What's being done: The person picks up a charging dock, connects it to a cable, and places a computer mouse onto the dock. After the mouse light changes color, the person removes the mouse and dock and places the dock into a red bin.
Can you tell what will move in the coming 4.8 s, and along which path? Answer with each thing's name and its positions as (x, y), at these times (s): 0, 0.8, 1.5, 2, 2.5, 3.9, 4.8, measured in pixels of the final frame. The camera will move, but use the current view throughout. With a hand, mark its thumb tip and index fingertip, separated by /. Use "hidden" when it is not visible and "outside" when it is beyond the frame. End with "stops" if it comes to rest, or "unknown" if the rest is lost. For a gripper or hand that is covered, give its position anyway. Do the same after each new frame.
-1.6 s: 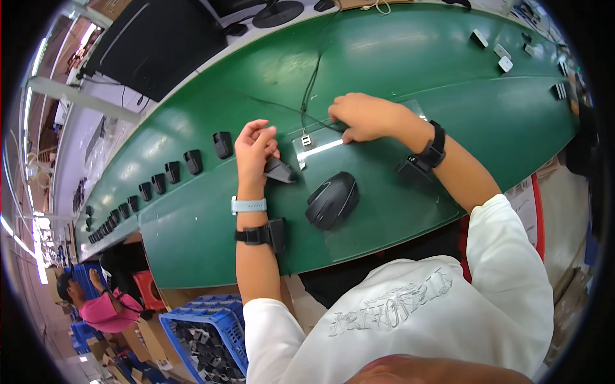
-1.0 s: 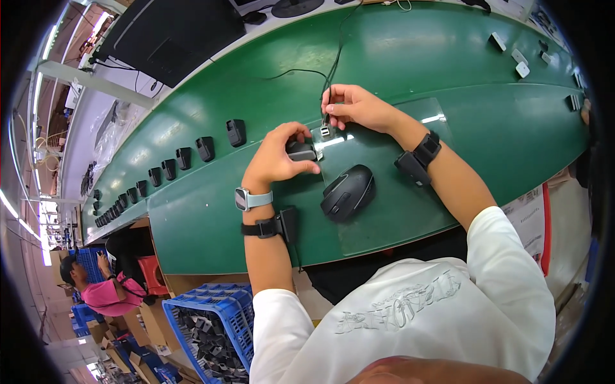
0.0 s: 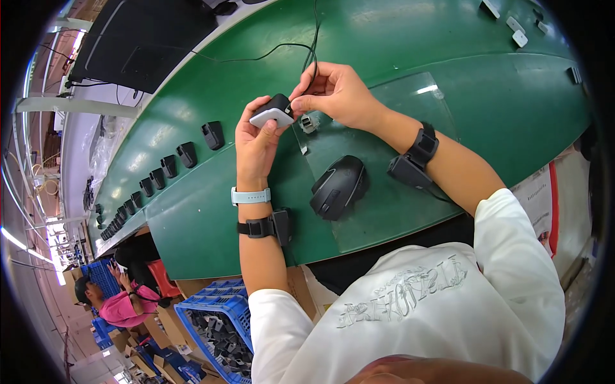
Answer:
black charging dock with white base: (273, 112) (280, 114) (252, 116) (247, 119) (274, 107) (269, 109) (283, 114)
black computer mouse: (338, 187) (338, 187) (336, 187) (322, 178) (302, 81) (331, 182) (337, 177)
black charging cable: (300, 45) (301, 49) (249, 55) (221, 71) (227, 84) (274, 54) (284, 67)
left hand: (273, 119)/(266, 97) (252, 105)/(275, 94) (261, 121)/(258, 95) (268, 116)/(258, 96) (279, 111)/(265, 86) (279, 107)/(265, 102) (299, 117)/(286, 107)
right hand: (296, 103)/(303, 91) (298, 103)/(302, 92) (359, 182)/(323, 161) (347, 184)/(302, 165) (308, 96)/(294, 74) (354, 186)/(317, 173) (310, 107)/(305, 97)

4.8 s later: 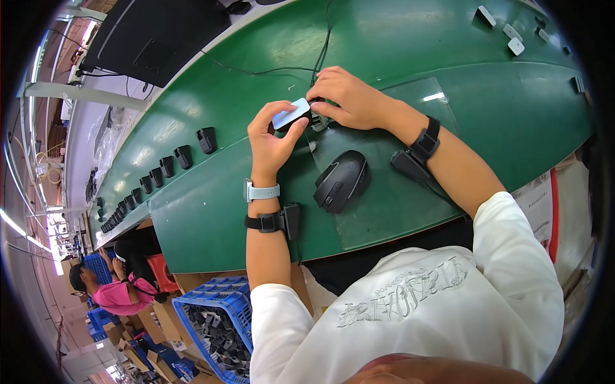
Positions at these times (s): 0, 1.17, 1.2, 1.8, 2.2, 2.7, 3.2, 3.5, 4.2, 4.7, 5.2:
black charging dock with white base: (291, 115) (235, 122) (236, 119) (221, 133) stops
black charging dock with white base: (516, 46) (516, 46) (516, 46) (419, 13) (267, 121) (268, 111) (287, 109) (289, 109) (266, 104) (290, 104) (284, 131)
black computer mouse: (341, 180) (341, 180) (341, 180) (341, 180) (341, 180) (341, 180) (341, 180) (341, 180) (334, 187) (309, 85) (296, 109)
black charging cable: (293, 69) (334, 87) (334, 87) (334, 87) (296, 91) (286, 88) (308, 51) (307, 51) (235, 67) (248, 81) (233, 105)
left hand: (306, 119)/(294, 108) (224, 114)/(225, 113) (225, 113)/(225, 112) (250, 107)/(255, 96) (283, 108)/(269, 99) (288, 112)/(268, 93) (304, 114)/(282, 97) (306, 113)/(285, 98) (254, 103)/(267, 86) (301, 114)/(283, 88) (311, 129)/(300, 108)
right hand: (317, 110)/(313, 100) (371, 84)/(368, 73) (384, 59)/(383, 48) (411, 22)/(407, 10) (344, 133)/(338, 111) (341, 127)/(336, 117) (307, 92)/(307, 89) (306, 95)/(310, 93) (358, 189)/(320, 179) (309, 94)/(304, 62) (302, 137)/(294, 86)

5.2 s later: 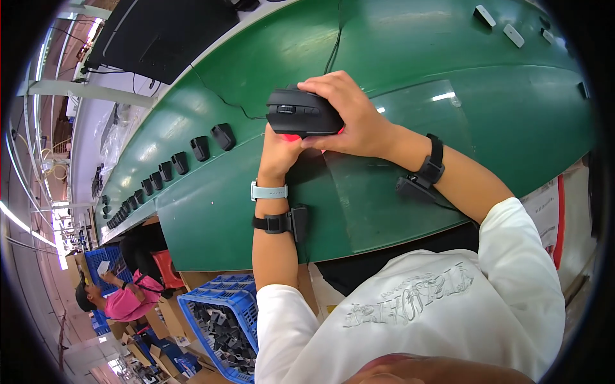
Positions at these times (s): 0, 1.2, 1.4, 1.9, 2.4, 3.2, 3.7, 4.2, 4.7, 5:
black charging dock with white base: (290, 136) (290, 95) (293, 91) (288, 101) (294, 106) (304, 108) (304, 107) (305, 108) (306, 105) (251, 115)
black computer mouse: (304, 112) (305, 122) (308, 116) (346, 183) (364, 183) stops
black charging cable: (235, 107) (238, 107) (240, 103) (277, 55) (307, 53) (306, 62) (305, 60) (309, 63) (308, 74) (312, 74)
left hand: (319, 133)/(308, 110) (308, 128)/(302, 109) (309, 128)/(302, 107) (293, 104)/(278, 95) (308, 110)/(293, 100) (314, 111)/(301, 102) (315, 111)/(302, 102) (316, 111)/(303, 101) (321, 118)/(306, 99) (247, 108)/(238, 115)
right hand: (309, 142)/(301, 87) (309, 147)/(304, 94) (310, 143)/(307, 89) (368, 185)/(336, 173) (327, 135)/(317, 118) (325, 101)/(323, 92) (327, 101)/(324, 93) (328, 103)/(325, 92) (338, 101)/(338, 95) (362, 119)/(357, 106)

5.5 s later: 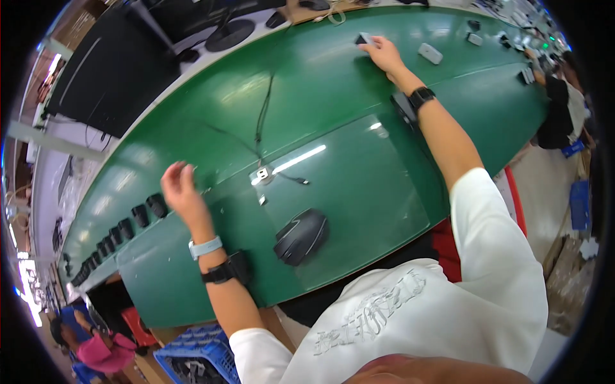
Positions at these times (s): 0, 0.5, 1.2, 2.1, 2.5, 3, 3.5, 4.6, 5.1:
black charging dock with white base: (364, 40) (199, 201) (218, 190) (217, 192) (219, 186) (194, 202) (195, 202) (206, 214) (198, 212)
black computer mouse: (301, 237) (301, 237) (301, 237) (301, 237) (301, 237) (295, 238) (263, 137) (299, 235) (299, 235)
black charging cable: (267, 166) (242, 145) (249, 102) (244, 106) (239, 109) (192, 120) (191, 134) (255, 120) (264, 105)
left hand: (186, 169)/(179, 166) (226, 162)/(215, 152) (248, 171)/(230, 152) (250, 173)/(232, 154) (247, 166)/(227, 154) (200, 163)/(213, 145) (216, 164)/(223, 146) (262, 176)/(251, 153) (242, 168)/(225, 153)
right hand: (354, 47)/(363, 38) (282, 175)/(278, 163) (249, 147)/(253, 142) (250, 153)/(256, 147) (249, 158)/(255, 144) (317, 233)/(291, 221) (273, 136)/(254, 130) (277, 159)/(269, 152) (269, 151)/(263, 134)

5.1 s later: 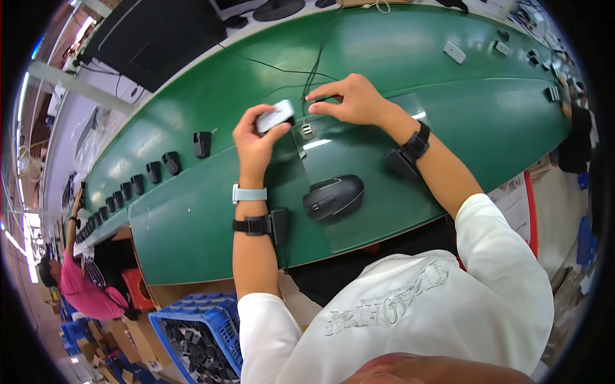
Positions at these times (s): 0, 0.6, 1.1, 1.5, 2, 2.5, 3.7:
black charging dock with white base: (275, 117) (381, 104) (512, 233) hidden hidden hidden hidden
black charging cable: (312, 73) (298, 82) stops
left hand: (285, 125)/(271, 108) (252, 115)/(254, 105) (247, 112)/(248, 108) (248, 116)/(250, 113) (260, 120)/(261, 118) (267, 115)/(268, 114) (267, 121)/(267, 119)
right hand: (317, 111)/(312, 96) (388, 121)/(386, 95) (512, 228)/(515, 223) (479, 176)/(483, 169) (507, 182)/(506, 181) (475, 191)/(478, 186) (478, 192)/(482, 188)

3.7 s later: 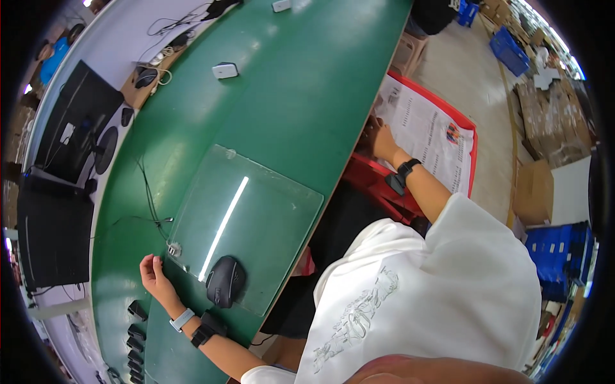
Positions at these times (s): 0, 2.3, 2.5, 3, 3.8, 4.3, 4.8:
black charging dock with white base: (225, 70) (176, 247) (161, 245) (157, 237) (173, 250) (184, 269) (191, 273)
black computer mouse: (226, 281) (226, 281) (226, 281) (161, 244) (152, 247) (154, 258) (156, 261)
black charging cable: (144, 219) (128, 225) (112, 230) (115, 267) (136, 269) (130, 280) (127, 281)
left hand: (153, 257)/(153, 255) (156, 268)/(160, 252) (141, 267)/(142, 252) (137, 270)/(134, 250) (173, 257)/(149, 246) (174, 262)/(155, 251) (178, 261)/(161, 251)
right hand: (363, 138)/(364, 131) (159, 248)/(160, 245) (165, 258)/(147, 243) (179, 246)/(151, 239) (171, 253)/(141, 227) (176, 263)/(142, 245) (176, 266)/(143, 246)

